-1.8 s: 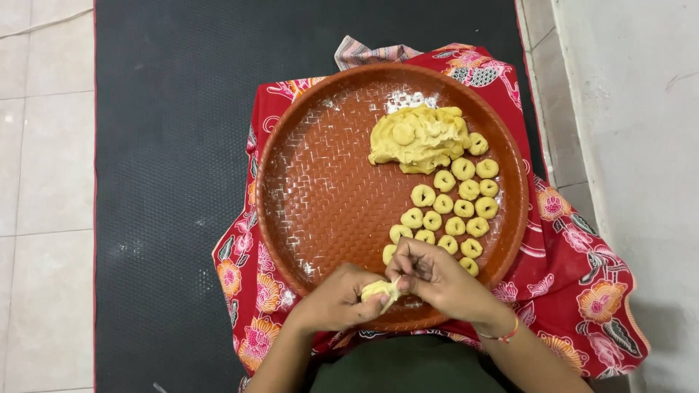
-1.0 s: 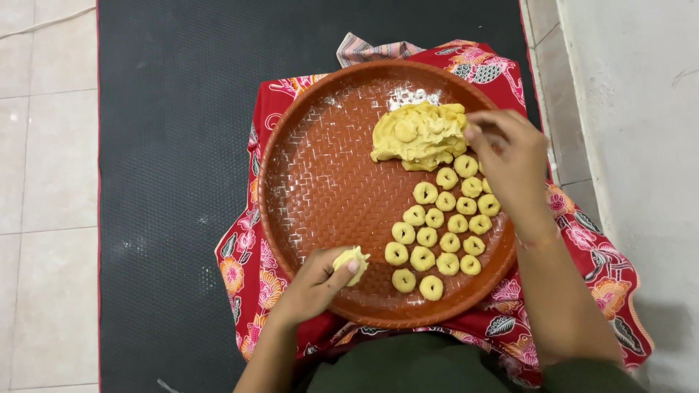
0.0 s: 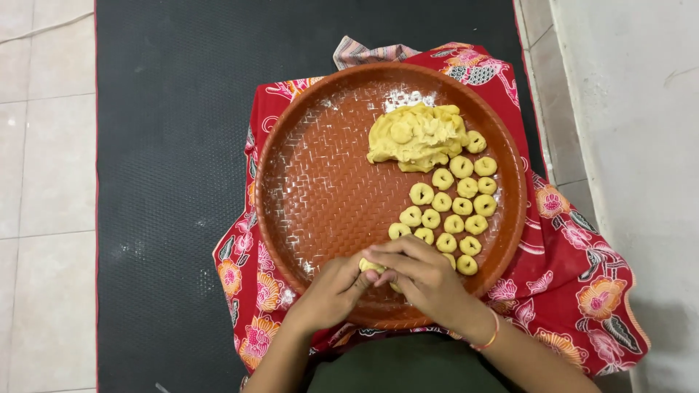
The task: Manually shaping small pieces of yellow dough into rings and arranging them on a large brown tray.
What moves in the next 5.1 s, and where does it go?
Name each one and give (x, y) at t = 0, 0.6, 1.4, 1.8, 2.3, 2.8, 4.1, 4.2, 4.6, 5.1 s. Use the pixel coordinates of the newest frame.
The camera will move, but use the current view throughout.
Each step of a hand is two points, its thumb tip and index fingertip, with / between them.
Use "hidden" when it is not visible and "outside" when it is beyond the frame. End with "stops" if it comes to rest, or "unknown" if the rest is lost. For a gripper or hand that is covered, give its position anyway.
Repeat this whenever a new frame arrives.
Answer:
small yellow dough piece: (371, 265) (378, 255) (374, 245) (392, 252) (399, 261) (389, 250) (393, 255) (396, 251) (401, 259) (394, 260)
left hand: (375, 272)/(376, 274) (372, 257)/(388, 263) (375, 246)/(393, 264) (395, 257)/(402, 256) (404, 265)/(396, 261) (380, 248)/(392, 260) (387, 254)/(401, 260) (399, 271)/(399, 245) (397, 266)/(400, 261) (394, 265)/(396, 270)
right hand: (390, 272)/(364, 256) (391, 274)/(384, 243) (384, 266)/(380, 245) (410, 255)/(400, 249) (409, 261)/(410, 256) (391, 264)/(390, 235) (394, 264)/(394, 245) (397, 257)/(395, 242) (401, 260)/(402, 257) (390, 279)/(391, 241)

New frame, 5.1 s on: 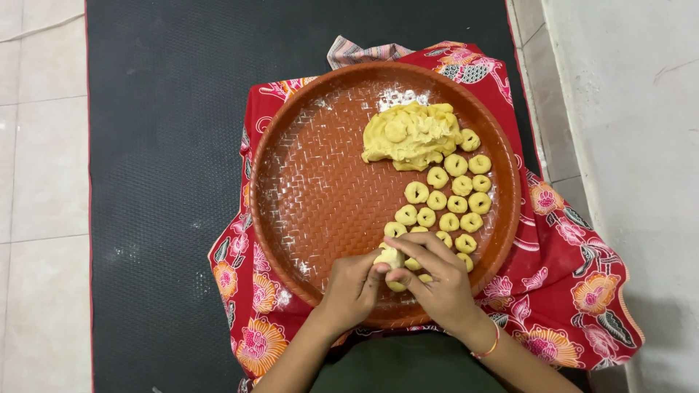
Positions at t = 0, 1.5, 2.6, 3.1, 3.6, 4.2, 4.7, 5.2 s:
small yellow dough piece: (389, 259) (393, 261) (404, 254) (394, 250) (408, 257) (405, 256) stops
left hand: (389, 263)/(391, 268) (383, 258)/(401, 268) (390, 256)/(408, 268) (387, 249)/(401, 256) (394, 253)/(401, 266) (399, 261)/(393, 271) (392, 251)/(401, 260) (400, 259)/(410, 257)
right hand: (386, 278)/(386, 240) (396, 271)/(384, 243) (401, 259)/(395, 248) (393, 264)/(386, 234) (414, 258)/(401, 250) (397, 267)/(402, 243) (393, 270)/(400, 236) (402, 247)/(396, 237)

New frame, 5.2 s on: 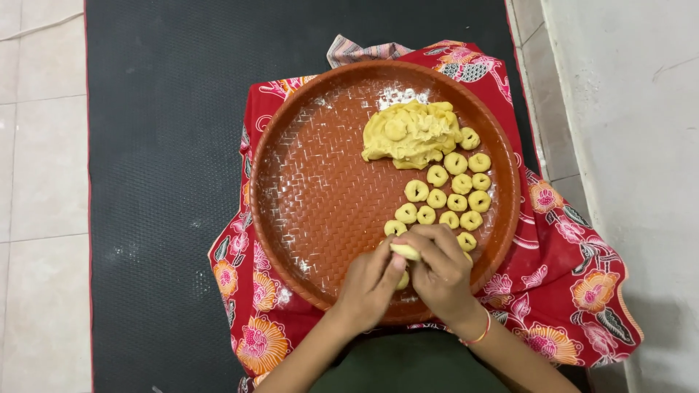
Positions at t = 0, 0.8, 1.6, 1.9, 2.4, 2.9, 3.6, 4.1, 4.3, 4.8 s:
small yellow dough piece: (405, 251) (403, 245) (409, 238) (401, 234) (399, 233) (411, 244) (403, 244) (411, 238) (405, 239) (403, 246)
left hand: (401, 258)/(411, 256) (395, 248)/(393, 246) (391, 232)/(399, 257) (386, 229)/(400, 251) (385, 227)/(405, 246) (389, 230)/(402, 250) (396, 215)/(416, 242) (401, 241)/(410, 219) (397, 256)/(404, 240) (379, 242)/(392, 261)
right hand: (402, 246)/(397, 236) (405, 254)/(405, 234) (415, 229)/(415, 214) (395, 248)/(401, 220) (396, 245)/(397, 219) (402, 251)/(404, 230) (386, 264)/(410, 200) (398, 249)/(415, 216) (400, 252)/(406, 230) (387, 262)/(397, 233)

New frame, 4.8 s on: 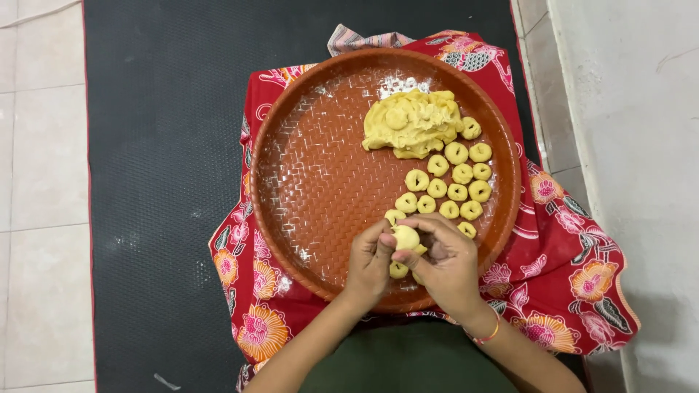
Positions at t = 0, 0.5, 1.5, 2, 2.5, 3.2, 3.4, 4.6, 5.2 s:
left hand: (381, 233)/(394, 253) (391, 229)/(398, 253) (405, 231)/(405, 238) (397, 228)/(403, 238) (411, 237)/(409, 226) (402, 238)/(410, 226) (405, 240)/(408, 228) (414, 242)/(408, 233) (408, 245)/(410, 242)
right hand: (389, 254)/(400, 224) (403, 241)/(395, 208) (409, 242)/(405, 224) (403, 241)/(401, 215) (410, 233)/(408, 216) (408, 238)/(411, 221) (412, 239)/(417, 224) (411, 240)/(418, 229) (414, 234)/(414, 222)

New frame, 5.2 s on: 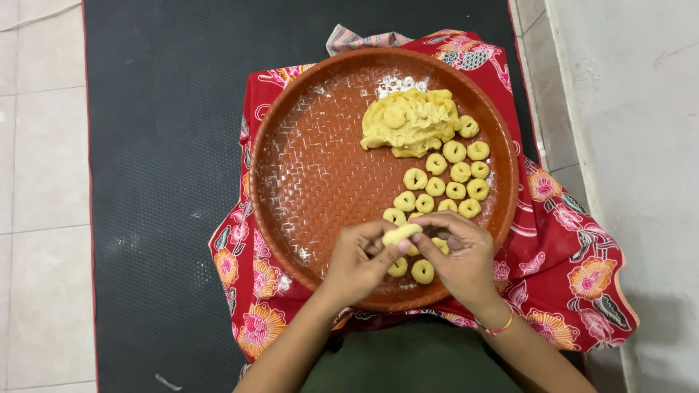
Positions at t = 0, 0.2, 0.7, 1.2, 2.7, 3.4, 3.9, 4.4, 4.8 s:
small yellow dough piece: (401, 234) (401, 234) (403, 239) (403, 241) (397, 248) (400, 234) (396, 240) (403, 245) (399, 238)
left hand: (405, 244)/(407, 242) (406, 242)/(410, 240) (390, 235)/(408, 247) (385, 236)/(405, 253) (384, 233)/(391, 251) (393, 244)/(392, 230) (403, 251)/(396, 240) (409, 261)/(406, 243) (396, 240)/(403, 236)

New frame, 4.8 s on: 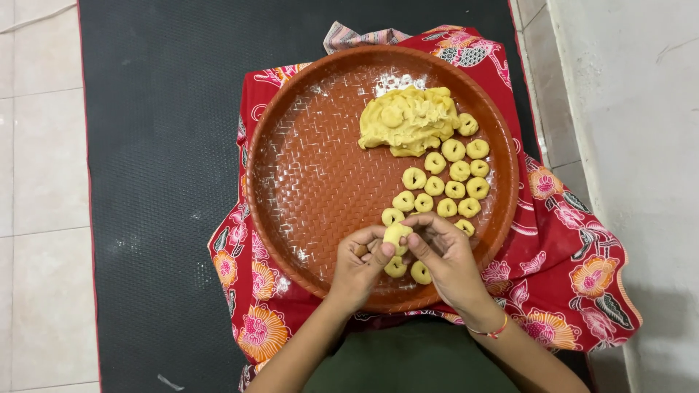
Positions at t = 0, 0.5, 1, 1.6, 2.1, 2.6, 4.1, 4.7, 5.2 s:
small yellow dough piece: (396, 238) (394, 241) (397, 237) (394, 233) (401, 237) (392, 232) (382, 275) (380, 280) (380, 280)
left hand: (394, 241)/(401, 236) (392, 250)/(400, 241) (391, 249)/(401, 243) (395, 241)/(397, 232) (398, 250)/(396, 230) (388, 242)/(389, 234) (381, 278)/(382, 265) (387, 172)/(377, 118) (402, 143)/(388, 85)
right hand: (408, 234)/(399, 223) (406, 240)/(401, 229) (410, 237)/(405, 220) (409, 240)/(405, 220) (403, 241)/(400, 223) (394, 234)/(393, 215) (431, 176)/(434, 156) (396, 130)/(391, 117) (408, 134)/(391, 125)

